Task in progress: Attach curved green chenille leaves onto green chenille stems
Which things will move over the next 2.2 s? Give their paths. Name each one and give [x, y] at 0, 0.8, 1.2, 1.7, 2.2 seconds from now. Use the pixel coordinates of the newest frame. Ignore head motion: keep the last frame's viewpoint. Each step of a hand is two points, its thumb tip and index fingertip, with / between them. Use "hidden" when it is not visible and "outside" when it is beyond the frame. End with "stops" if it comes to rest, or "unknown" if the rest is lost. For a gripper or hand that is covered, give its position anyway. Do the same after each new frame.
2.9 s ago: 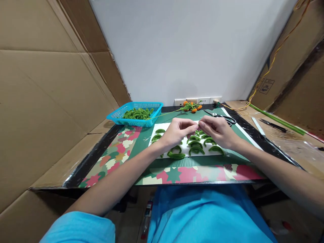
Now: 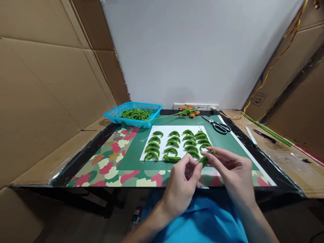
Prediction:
right hand: [206, 156]/[206, 149] [206, 160]/[205, 152] [208, 162]/[204, 153] [201, 160]/[199, 151] [204, 158]/[199, 148]

